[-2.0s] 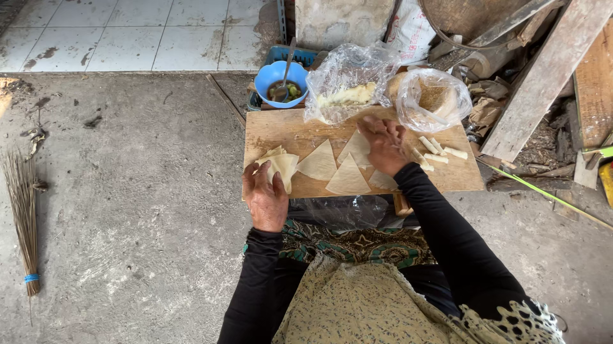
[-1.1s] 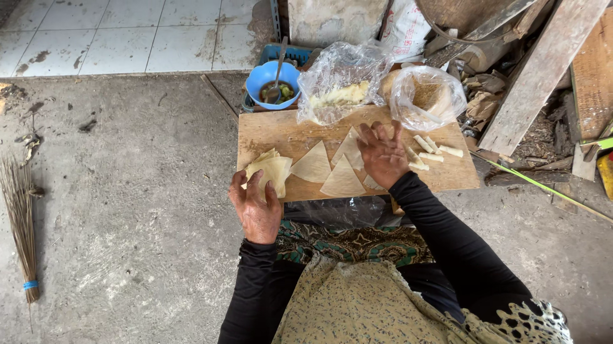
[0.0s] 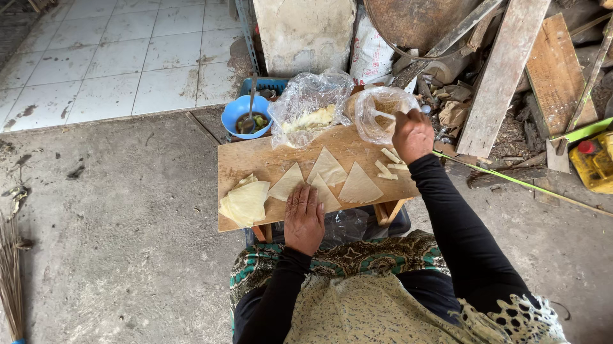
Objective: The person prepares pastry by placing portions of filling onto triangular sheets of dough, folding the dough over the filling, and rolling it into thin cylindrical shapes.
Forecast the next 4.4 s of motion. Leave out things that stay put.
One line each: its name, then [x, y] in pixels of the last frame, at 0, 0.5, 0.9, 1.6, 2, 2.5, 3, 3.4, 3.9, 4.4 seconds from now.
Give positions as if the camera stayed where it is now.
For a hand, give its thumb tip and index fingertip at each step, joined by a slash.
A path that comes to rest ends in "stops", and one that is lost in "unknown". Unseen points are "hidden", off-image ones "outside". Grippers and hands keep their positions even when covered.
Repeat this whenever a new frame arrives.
white plastic spoon: [385, 116] [386, 122] [387, 123] [398, 119] [389, 173] [380, 187] [380, 183] [347, 168] [345, 167] [390, 122]
right hand: [399, 120]/[399, 119] [400, 123]/[397, 120] [402, 126]/[398, 122] [426, 129]/[425, 124] [422, 179]/[419, 175] [413, 194]/[410, 186] [414, 188]/[411, 182] [378, 173]/[375, 166] [380, 178]/[373, 169] [407, 122]/[403, 119]

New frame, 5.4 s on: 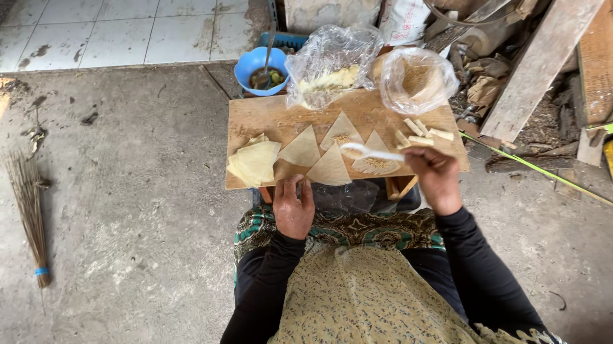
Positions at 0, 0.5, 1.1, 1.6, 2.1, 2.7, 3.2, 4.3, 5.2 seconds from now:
white plastic spoon: [371, 153] [344, 176] [347, 172] [306, 160] [377, 112] [410, 88] [424, 94] [404, 88] hidden
left hand: [306, 183]/[299, 177] [306, 191]/[300, 185] [305, 192]/[299, 185] [298, 196]/[292, 192] [297, 196]/[294, 194] [301, 198]/[297, 196] [302, 197]/[299, 195] [298, 201]/[295, 197] [308, 178]/[304, 175]
right hand: [412, 155]/[406, 154] [378, 186]/[373, 178] [382, 176]/[379, 171] [338, 171]/[333, 162] [416, 130]/[417, 126] [439, 92]/[435, 90] [464, 101]/[458, 98] [438, 104]/[435, 105] [383, 163]/[385, 160]

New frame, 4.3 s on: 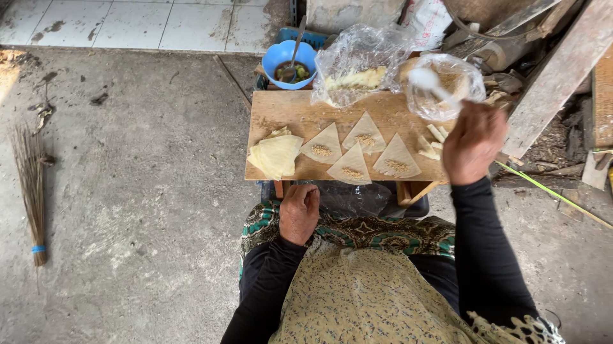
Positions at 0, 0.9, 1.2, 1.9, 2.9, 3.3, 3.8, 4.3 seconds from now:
left hand: [316, 192]/[313, 189] [328, 170]/[324, 167] [329, 155]/[325, 153] [366, 187]/[363, 184] [297, 235]/[294, 234] stops
right hand: [468, 107]/[464, 107] [404, 161]/[407, 159] [418, 137]/[420, 140] [393, 112]/[382, 97] [414, 133]/[399, 132] [403, 150]/[397, 129] [411, 145]/[397, 132] [388, 129]/[371, 112]

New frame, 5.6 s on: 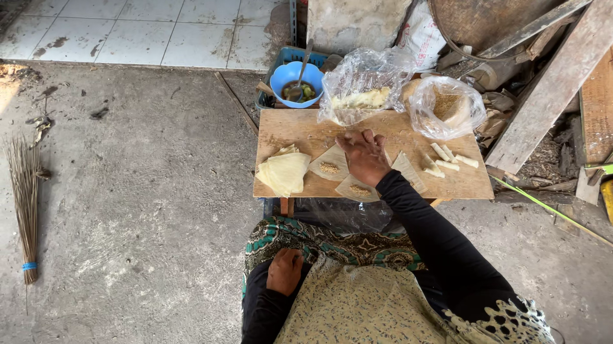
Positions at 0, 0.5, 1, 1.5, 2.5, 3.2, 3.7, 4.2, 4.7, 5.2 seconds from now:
triangular dough sheet: [407, 174] [407, 174] [407, 174] [407, 174] [414, 166] [411, 166] [407, 166] [404, 166] [404, 162] [404, 159]
left hand: [301, 257]/[298, 255] [301, 256]/[299, 254] [302, 255]/[298, 253] [356, 198]/[351, 200] [391, 169]/[388, 165] [386, 169]/[392, 156] [382, 172]/[387, 174] [380, 172]/[387, 174] [380, 178]/[384, 172] [389, 168]/[388, 168]
right hand: [356, 156]/[339, 141] [351, 152]/[338, 142] [419, 164]/[402, 149] [434, 177]/[425, 172] [412, 172]/[415, 170] [411, 184]/[409, 176] [412, 190]/[407, 178] [408, 185]/[407, 177] [412, 172]/[414, 168] [410, 180]/[406, 167]

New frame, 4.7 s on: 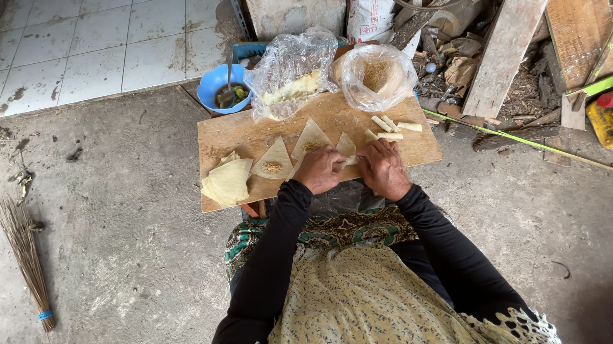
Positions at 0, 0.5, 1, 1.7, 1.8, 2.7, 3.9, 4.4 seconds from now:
triangular dough sheet: [348, 153] [347, 150] [348, 150] [347, 146] [348, 145] [345, 141] [369, 129] [369, 129]
left hand: [337, 170]/[341, 163] [342, 159]/[341, 159] [342, 163]/[339, 161] [339, 158]/[342, 150] [340, 161]/[342, 155] [337, 152]/[338, 140] [304, 148]/[297, 143] [305, 152]/[300, 149]
right hand: [361, 159]/[361, 155] [361, 168]/[353, 157] [357, 159]/[360, 157] [357, 163]/[353, 148] [357, 164]/[354, 150] [351, 156]/[349, 133] [337, 151]/[340, 151] [332, 149]/[339, 146]

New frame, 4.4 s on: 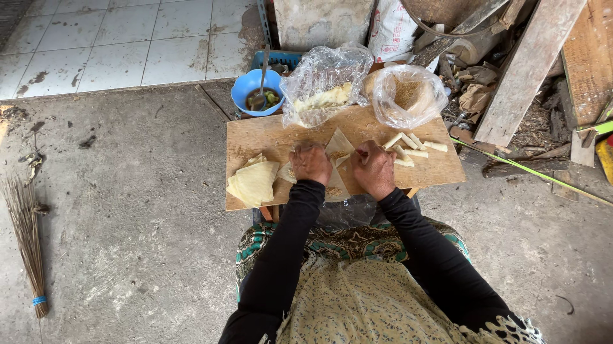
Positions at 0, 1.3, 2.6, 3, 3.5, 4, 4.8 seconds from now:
left hand: [324, 157]/[320, 153] [336, 147]/[336, 141] [331, 155]/[332, 144] [332, 158]/[338, 155] [340, 153]/[335, 153] [339, 162]/[330, 158] [332, 155]/[333, 151]
right hand: [353, 156]/[360, 154] [357, 158]/[354, 144] [350, 171]/[345, 162] [350, 169]/[346, 161] [354, 152]/[354, 148] [351, 163]/[348, 155] [348, 158]/[346, 155]

